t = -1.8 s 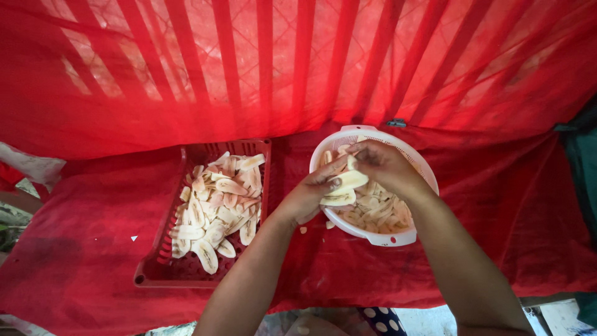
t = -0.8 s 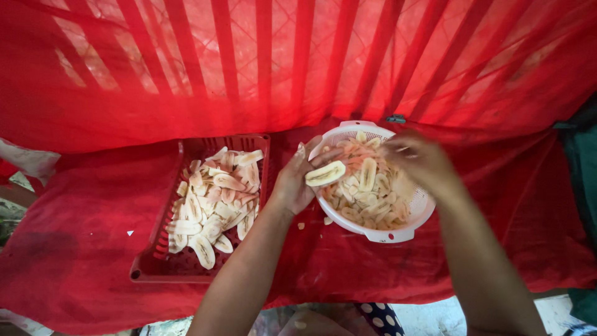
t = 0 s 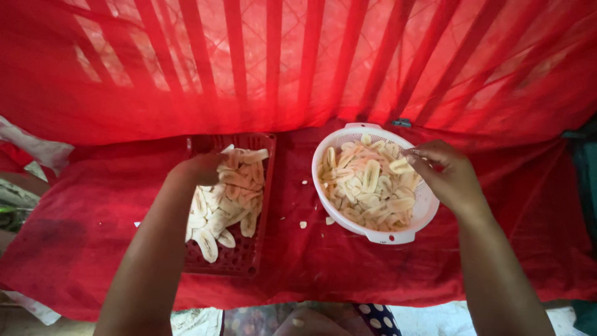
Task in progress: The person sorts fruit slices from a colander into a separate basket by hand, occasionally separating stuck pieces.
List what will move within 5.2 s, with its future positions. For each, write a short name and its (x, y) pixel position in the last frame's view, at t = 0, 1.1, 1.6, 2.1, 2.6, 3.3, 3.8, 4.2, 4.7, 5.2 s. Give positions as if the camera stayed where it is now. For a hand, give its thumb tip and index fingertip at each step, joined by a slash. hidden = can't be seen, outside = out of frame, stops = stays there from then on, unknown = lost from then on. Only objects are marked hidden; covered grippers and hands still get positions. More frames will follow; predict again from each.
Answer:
clump of banana slices: (227, 174) (234, 148) (260, 157) (268, 157) (273, 161) (274, 160) (273, 160) (276, 158) (264, 150) (272, 157)
left hand: (227, 183)/(239, 155) (227, 141)/(240, 129) (257, 153)/(267, 139) (266, 163)/(271, 149) (269, 165)/(276, 148) (270, 156)/(276, 148) (253, 146)/(274, 144) (265, 156)/(274, 142) stops
right hand: (410, 161)/(406, 152) (321, 167)/(317, 158) (282, 160)/(268, 141) (296, 141)/(287, 127) (293, 174)/(296, 146) (298, 168)/(289, 139) (298, 163)/(299, 156) (330, 149)/(330, 141) (279, 155)/(278, 136) (344, 136)/(335, 129)

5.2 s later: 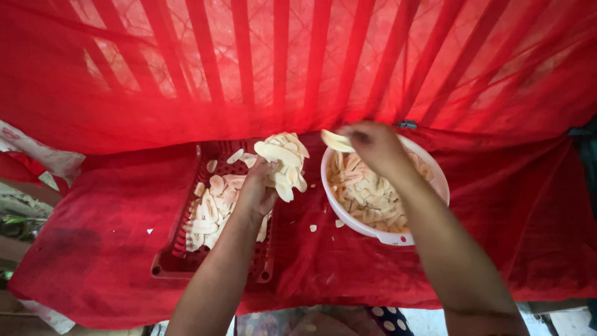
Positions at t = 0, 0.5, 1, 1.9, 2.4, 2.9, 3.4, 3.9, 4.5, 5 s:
left hand: (278, 163)/(283, 144) (280, 160)/(285, 151) (289, 164)/(289, 152) (291, 163)/(293, 154) (287, 169)/(288, 153) (285, 172)/(287, 154) (287, 172)/(289, 152) (286, 171)/(288, 152) (285, 170)/(288, 151) (281, 169)/(282, 149)
right hand: (352, 140)/(343, 134) (291, 169)/(285, 149) (302, 167)/(293, 152) (298, 168)/(296, 154) (368, 150)/(367, 140) (306, 180)/(296, 176) (300, 188)/(294, 175) (313, 166)/(311, 162) (389, 158)/(390, 151) (301, 186)/(305, 174)

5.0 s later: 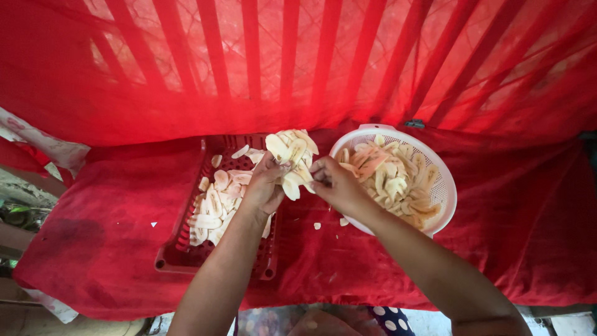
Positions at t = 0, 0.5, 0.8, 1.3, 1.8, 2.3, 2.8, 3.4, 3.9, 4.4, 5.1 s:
left hand: (288, 167)/(289, 146) (288, 164)/(290, 148) (275, 155)/(286, 145) (269, 153)/(283, 153) (269, 152)/(288, 147) (276, 156)/(286, 152) (275, 154)/(288, 148) (270, 151)/(285, 145) (263, 150)/(281, 143) (266, 151)/(280, 146) (271, 152)/(283, 152)
right hand: (308, 185)/(312, 173) (397, 154)/(399, 145) (373, 170)/(374, 160) (302, 183)/(289, 166) (365, 164)/(361, 154) (309, 173)/(297, 161) (372, 140)/(369, 129) (289, 194)/(298, 170) (295, 181)/(290, 173) (372, 161)/(373, 156) (302, 179)/(302, 175)

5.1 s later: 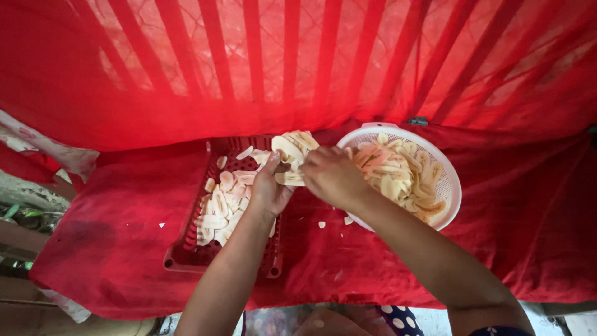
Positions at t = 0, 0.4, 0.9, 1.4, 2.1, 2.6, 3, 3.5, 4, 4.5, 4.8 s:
clump of banana slices: (293, 154) (294, 153) (296, 150) (304, 155) (301, 161) (306, 157) (305, 161) (306, 159) (304, 156) (305, 158) (307, 161)
left hand: (275, 153)/(287, 152) (273, 151)/(288, 145) (272, 150)/(291, 143) (287, 152)/(300, 138) (284, 152)/(304, 147) (286, 150)/(305, 139) (299, 168)/(304, 149) (296, 160)/(304, 145) (292, 158)/(298, 143) (294, 158)/(301, 143) (298, 162)/(306, 146)
right hand: (305, 179)/(305, 174) (382, 154)/(380, 146) (317, 180)/(311, 171) (315, 157)/(314, 140) (303, 152)/(305, 145) (340, 146)/(337, 133) (309, 149)/(311, 138) (347, 127)/(343, 122) (326, 156)/(326, 154) (376, 153)/(371, 148) (321, 156)/(327, 155)

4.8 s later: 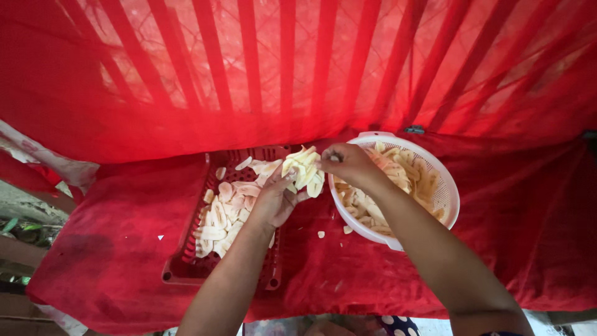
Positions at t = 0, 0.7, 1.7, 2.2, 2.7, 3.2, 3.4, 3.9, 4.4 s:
left hand: (294, 171)/(302, 155) (287, 169)/(293, 152) (292, 172)/(299, 155) (279, 165)/(300, 158) (277, 161)/(309, 170) (277, 162)/(308, 159) (287, 163)/(309, 159) (291, 169)/(304, 165) (289, 170)/(303, 162)
right hand: (317, 164)/(323, 163) (384, 153)/(385, 153) (320, 166)/(322, 167) (315, 176)/(311, 164) (301, 174)/(297, 168) (314, 151)/(309, 144) (362, 156)/(364, 151) (318, 163)/(316, 151) (319, 164)/(308, 157)

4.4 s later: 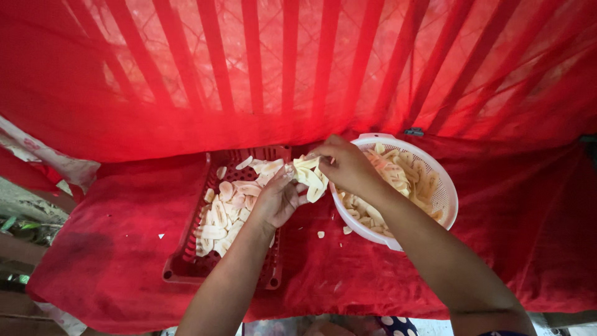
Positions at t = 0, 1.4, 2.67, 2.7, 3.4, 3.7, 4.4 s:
clump of banana slices: (310, 175) (309, 181) (322, 205) (323, 203) (303, 183) (305, 178) (306, 178)
left hand: (290, 170)/(304, 162) (296, 175)/(302, 165) (320, 202)/(325, 185) (319, 200)/(324, 183) (295, 173)/(299, 162) (291, 169)/(297, 153) (300, 178)/(302, 157)
right hand: (320, 165)/(309, 157) (323, 177)/(319, 163) (343, 185)/(336, 179) (348, 182)/(341, 178) (334, 169)/(333, 159) (380, 190)/(378, 173) (363, 171)/(363, 166)

